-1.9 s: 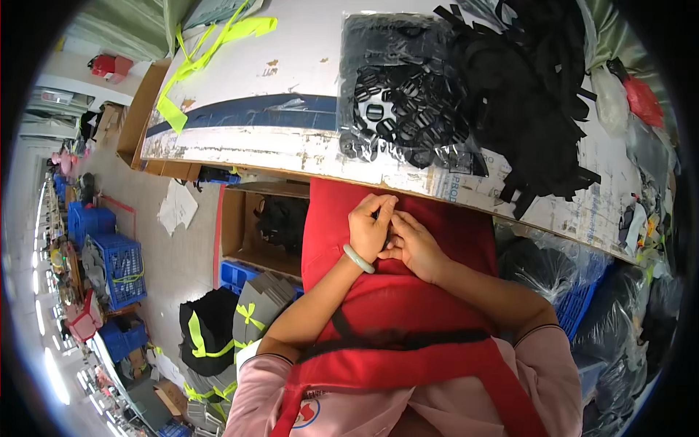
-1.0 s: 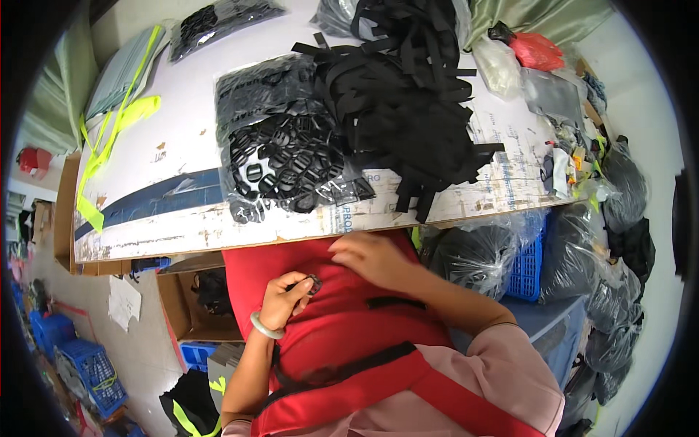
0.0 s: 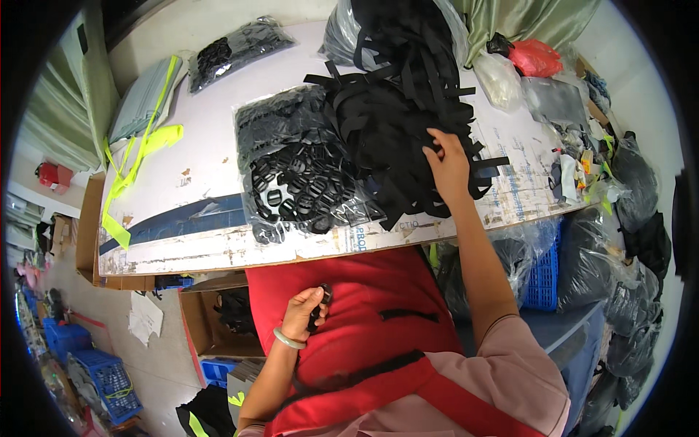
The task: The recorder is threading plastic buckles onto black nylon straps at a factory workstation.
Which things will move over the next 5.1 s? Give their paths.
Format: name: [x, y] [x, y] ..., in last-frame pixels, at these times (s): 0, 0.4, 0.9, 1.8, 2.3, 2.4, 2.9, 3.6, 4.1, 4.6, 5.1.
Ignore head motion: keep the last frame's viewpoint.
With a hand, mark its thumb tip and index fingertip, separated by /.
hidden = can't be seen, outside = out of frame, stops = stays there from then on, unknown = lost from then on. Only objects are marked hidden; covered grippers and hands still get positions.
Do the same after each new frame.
black plastic buckle: [325, 293] [321, 287] [292, 271] [295, 276] [290, 278] [295, 280] [295, 296] hidden hidden hidden hidden
black nylon strap: hidden hidden [324, 295] [328, 294] [305, 291] [309, 293] [300, 306] hidden hidden hidden hidden
left hand: [319, 290]/[325, 294] [315, 288]/[321, 292] [291, 282]/[298, 279] [300, 290]/[296, 280] [286, 283]/[290, 278] [289, 283]/[292, 276] [288, 302]/[288, 294] [273, 305]/[285, 291] [303, 303]/[300, 282] [294, 290]/[305, 292] [296, 290]/[303, 297]
right hand: [427, 149]/[430, 137] [404, 96]/[400, 87] [300, 280]/[303, 280] [305, 270]/[300, 275] [307, 285]/[307, 280] [310, 286]/[310, 279] [298, 285]/[300, 294] [288, 321]/[278, 314] [310, 286]/[312, 299] [418, 131]/[421, 125] [336, 226]/[338, 221]

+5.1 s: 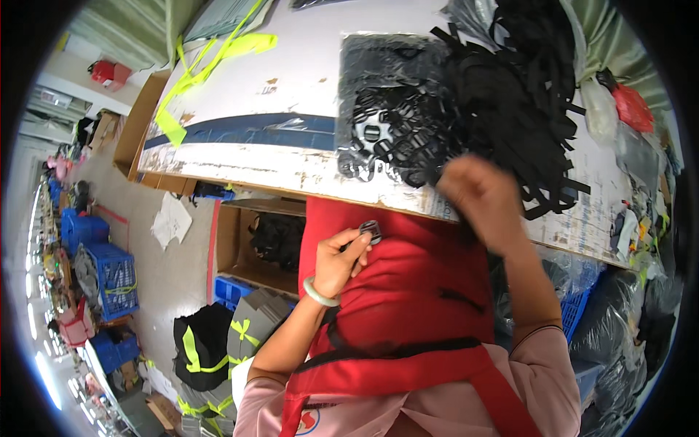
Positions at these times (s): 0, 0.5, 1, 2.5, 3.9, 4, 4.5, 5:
black plastic buckle: [370, 232] [374, 233] [374, 232] [371, 230] [367, 239] [372, 247] [358, 247] hidden
black nylon strap: [463, 222] [410, 264] [410, 264] [398, 267] [372, 247] [375, 255] [359, 257] [309, 277]
left hand: [365, 237]/[369, 246] [374, 242]/[373, 232] [372, 242]/[372, 234] [372, 244]/[370, 235] [361, 243]/[363, 235] [362, 250]/[365, 240] [352, 249]/[355, 241] [228, 275]/[226, 261]
right hand: [445, 185]/[446, 181] [390, 224]/[388, 238] [388, 222]/[385, 211] [381, 224]/[377, 213] [382, 234]/[376, 229] [381, 237]/[372, 238] [369, 250]/[362, 247] [353, 236]/[351, 243]

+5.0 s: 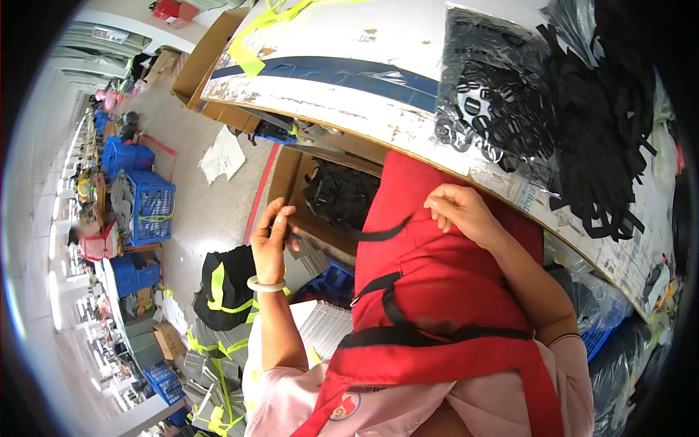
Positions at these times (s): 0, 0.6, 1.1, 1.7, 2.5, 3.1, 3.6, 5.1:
black plastic buckle: hidden [443, 220] [448, 228] [468, 210] [451, 201] [455, 198] [451, 200] hidden
black nylon strap: hidden hidden [561, 197] [464, 235] [463, 231] [452, 233] [450, 221] hidden
left hand: [286, 217]/[286, 202] [418, 208]/[431, 221] [442, 221]/[443, 231] [460, 211]/[469, 213] [445, 211]/[448, 203] [448, 214]/[448, 202] [442, 196]/[447, 193] [400, 233]/[400, 197]
right hand: [432, 202]/[427, 209] [452, 221]/[444, 226] [571, 181]/[578, 181] [470, 251]/[471, 245] [467, 213]/[459, 221] [471, 200]/[461, 202] [478, 217]/[475, 210] [434, 226]/[427, 217]

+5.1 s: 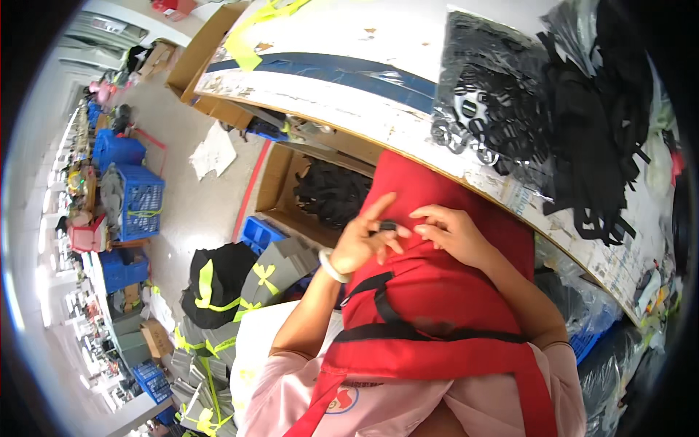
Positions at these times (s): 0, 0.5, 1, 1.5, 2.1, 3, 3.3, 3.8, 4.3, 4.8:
black plastic buckle: [388, 226] [431, 214] [438, 208] [458, 202] [448, 201] [455, 201] [455, 215] [455, 215] hidden hidden
black nylon strap: hidden hidden [580, 174] [469, 232] [469, 238] [463, 238] [455, 237] [452, 233] hidden hidden
left hand: [394, 234]/[395, 198] [432, 209]/[429, 211] [438, 213]/[441, 218] [451, 210]/[458, 206] [446, 212]/[450, 205] [447, 216]/[450, 212] [442, 203]/[450, 212] [447, 217]/[451, 211] [331, 214]/[335, 210] [399, 214]/[407, 193]
right hand: [428, 228]/[421, 218] [464, 219]/[461, 222] [578, 184]/[582, 180] [475, 229]/[469, 230] [468, 220]/[465, 227] [468, 212]/[461, 212] [465, 224]/[468, 222] [460, 225]/[462, 235] [511, 199]/[509, 200] [593, 160]/[595, 156]

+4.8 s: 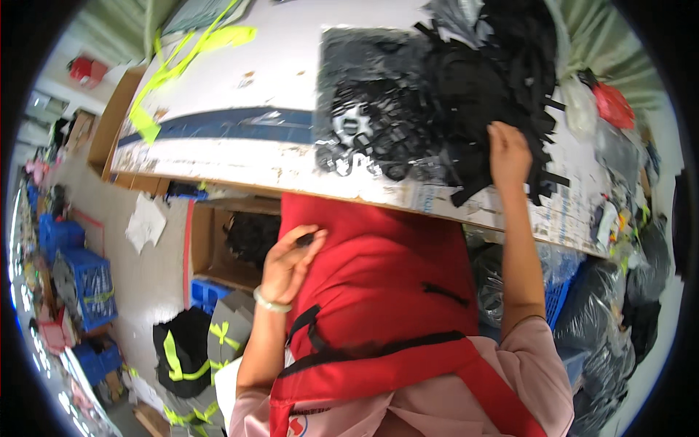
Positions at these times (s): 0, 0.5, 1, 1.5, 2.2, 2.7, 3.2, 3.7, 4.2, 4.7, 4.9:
black plastic buckle: [305, 239] [335, 238] [334, 242] [334, 251] [338, 229] [350, 240] hidden hidden hidden hidden hidden
black nylon strap: hidden [381, 253] [380, 260] [377, 269] [351, 238] [355, 252] [237, 260] hidden hidden hidden hidden
handful of black plastic buckles: hidden hidden hidden hidden hidden hidden hidden hidden [368, 115] [356, 128] [367, 156]
left hand: [307, 250]/[310, 228] [334, 238]/[347, 241] [320, 233]/[334, 255] [330, 238]/[334, 264] [332, 233]/[342, 226] [344, 247]/[345, 236] [208, 261]/[200, 249] [406, 152]/[379, 103] [375, 112]/[373, 112] [355, 104]/[364, 108] [364, 129]/[372, 132]
right hand: [495, 131]/[497, 126] [364, 235]/[365, 235] [360, 246]/[362, 248] [350, 252]/[347, 255] [355, 241]/[357, 238] [359, 230]/[358, 234] [391, 202]/[392, 205] [388, 198]/[389, 200] [385, 197]/[387, 197] [386, 194]/[385, 192] [376, 191]/[377, 182]

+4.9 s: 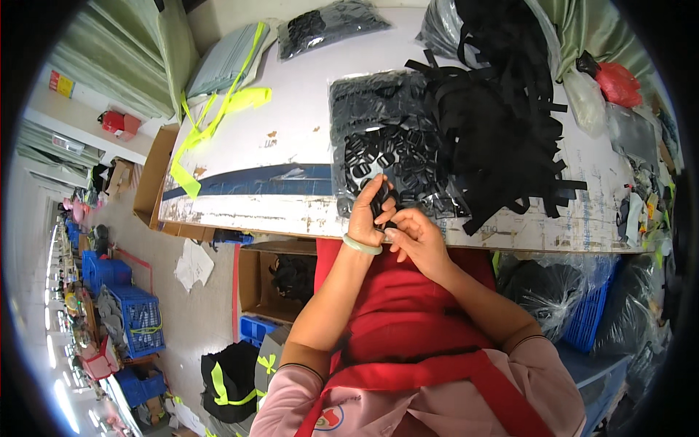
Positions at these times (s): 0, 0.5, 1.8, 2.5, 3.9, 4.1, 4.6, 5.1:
handful of black plastic buckles: [381, 202] [384, 228] [387, 283] [388, 289] [383, 279] [383, 278] [371, 279] [371, 276]
black plastic buckle: hidden hidden [396, 264] [405, 280] [397, 266] [396, 265] [396, 260] [389, 259]
black nylon strap: hidden hidden [476, 232] [473, 250] [429, 291] [428, 292] [425, 295] [403, 275]
left hand: [375, 178]/[383, 180] [373, 207]/[380, 204] [390, 266]/[396, 268] [402, 283]/[403, 284] [394, 275]/[392, 268] [394, 276]/[393, 268] [386, 269]/[388, 265] [382, 263]/[385, 258]
right hand: [392, 233]/[392, 225] [385, 244]/[388, 244] [478, 243]/[478, 227] [476, 258]/[480, 240] [408, 265]/[405, 272] [404, 260]/[403, 266] [404, 261]/[398, 260] [404, 267]/[408, 261]

